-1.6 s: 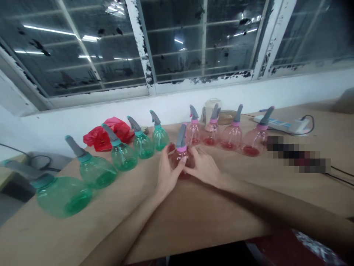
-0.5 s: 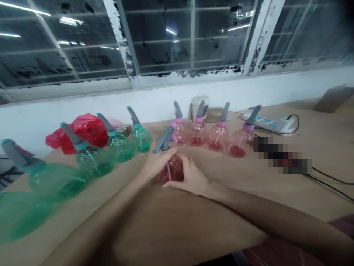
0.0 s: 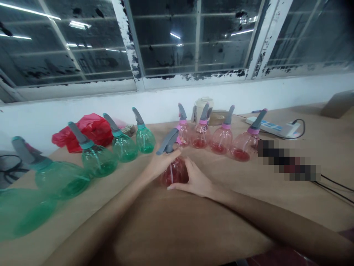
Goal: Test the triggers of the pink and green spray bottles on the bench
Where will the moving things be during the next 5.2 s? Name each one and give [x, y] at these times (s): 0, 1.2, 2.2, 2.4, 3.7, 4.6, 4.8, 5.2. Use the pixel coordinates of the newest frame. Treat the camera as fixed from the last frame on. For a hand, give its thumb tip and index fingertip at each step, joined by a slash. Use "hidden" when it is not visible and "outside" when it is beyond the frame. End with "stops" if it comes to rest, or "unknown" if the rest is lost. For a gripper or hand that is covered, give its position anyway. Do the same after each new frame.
pink spray bottle with grey head: [175, 168] [173, 171] [174, 176] stops
right hand: [170, 189]/[176, 160] [170, 192]/[175, 164] [170, 199]/[172, 159] [169, 205]/[169, 158] [170, 204]/[168, 158] [170, 202]/[170, 163] [170, 200]/[169, 165] [170, 200]/[169, 160]

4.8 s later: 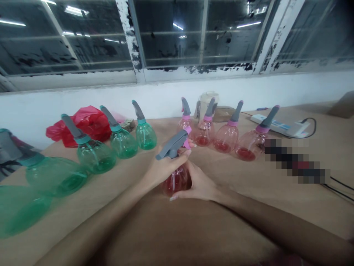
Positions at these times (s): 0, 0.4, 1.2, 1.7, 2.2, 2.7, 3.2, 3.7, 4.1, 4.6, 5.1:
pink spray bottle with grey head: [176, 175] [176, 175] [176, 176] [177, 174] [177, 176] [176, 176] [172, 167] [170, 152] [168, 137] [166, 131] [166, 131]
left hand: [191, 151]/[192, 147] [191, 151]/[192, 148] [193, 151]/[189, 153] [193, 153]/[193, 151] [193, 154]/[192, 151] [191, 151]/[187, 154] [177, 148]/[169, 132] [173, 141]/[163, 139] [174, 126]/[162, 127] [170, 121]/[159, 120] [170, 119]/[159, 120]
right hand: [172, 201]/[171, 163] [172, 201]/[171, 157] [172, 202]/[171, 162] [172, 200]/[173, 158] [173, 199]/[173, 158] [172, 200]/[170, 159] [172, 189]/[173, 160] [176, 171]/[182, 148] [180, 166]/[182, 151] [184, 162]/[186, 148] [184, 149]/[187, 134]

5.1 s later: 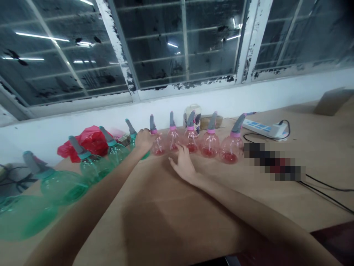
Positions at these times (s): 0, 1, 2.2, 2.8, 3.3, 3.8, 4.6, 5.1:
pink spray bottle with grey head: [174, 138] [173, 141] [166, 181] [164, 182] [166, 181] stops
left hand: [160, 132]/[151, 133] [150, 185]/[150, 179] unknown
right hand: [172, 158]/[174, 145] [168, 141]/[174, 129] [161, 202]/[160, 169] [159, 203]/[159, 173] [163, 201]/[165, 165] [162, 202]/[163, 164] [164, 200]/[166, 167] [165, 201]/[167, 167]

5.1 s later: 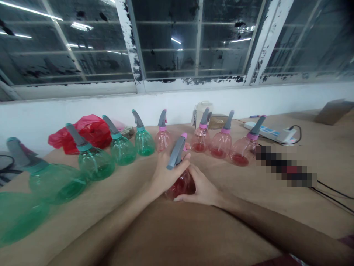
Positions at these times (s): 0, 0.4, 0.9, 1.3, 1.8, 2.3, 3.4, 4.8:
pink spray bottle with grey head: [180, 180] [180, 181] [181, 180] [181, 180] [181, 180] [181, 180] [181, 182] [183, 141]
left hand: [189, 156]/[189, 147] [189, 155]/[187, 154] [190, 155]/[190, 148] [190, 154]/[191, 147] [189, 154]/[189, 152] [189, 153]/[189, 151] [188, 154]/[186, 156] [174, 164]/[174, 161]
right hand: [177, 202]/[177, 165] [176, 202]/[177, 165] [177, 203]/[177, 166] [177, 203]/[178, 168] [177, 203]/[178, 169] [177, 202]/[178, 170] [176, 204]/[176, 166] [181, 149]/[190, 136]

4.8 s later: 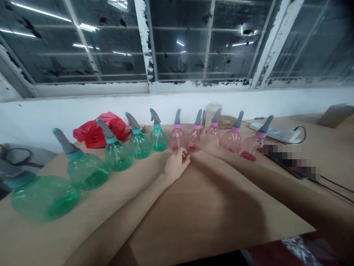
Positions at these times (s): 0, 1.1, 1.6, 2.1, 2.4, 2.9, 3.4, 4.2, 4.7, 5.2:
pink spray bottle with grey head: [213, 133] [212, 135] [212, 135] [215, 135] [216, 137] [218, 162] [211, 183] [211, 177] [213, 177] [206, 183]
left hand: [188, 157]/[187, 155] [191, 161]/[190, 157] [190, 161]/[189, 157] [191, 161]/[190, 158] [191, 161]/[190, 158] [202, 158]/[196, 148] [221, 162]/[221, 149] [218, 155]/[215, 153] [220, 155]/[219, 150] unknown
right hand: [193, 144]/[201, 133] [206, 136]/[211, 131] [208, 126]/[216, 120] [212, 125]/[215, 122] [214, 128]/[217, 126] [208, 158]/[215, 149] [196, 201]/[203, 169] [202, 207]/[196, 161] [203, 208]/[197, 162] [203, 209]/[195, 166]

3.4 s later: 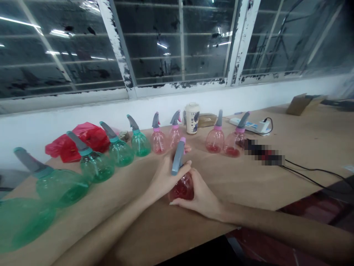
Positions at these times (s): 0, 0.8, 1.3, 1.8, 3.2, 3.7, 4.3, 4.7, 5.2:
right hand: [173, 202]/[180, 171] [179, 208]/[174, 164] [180, 208]/[175, 164] [181, 209]/[174, 168] stops

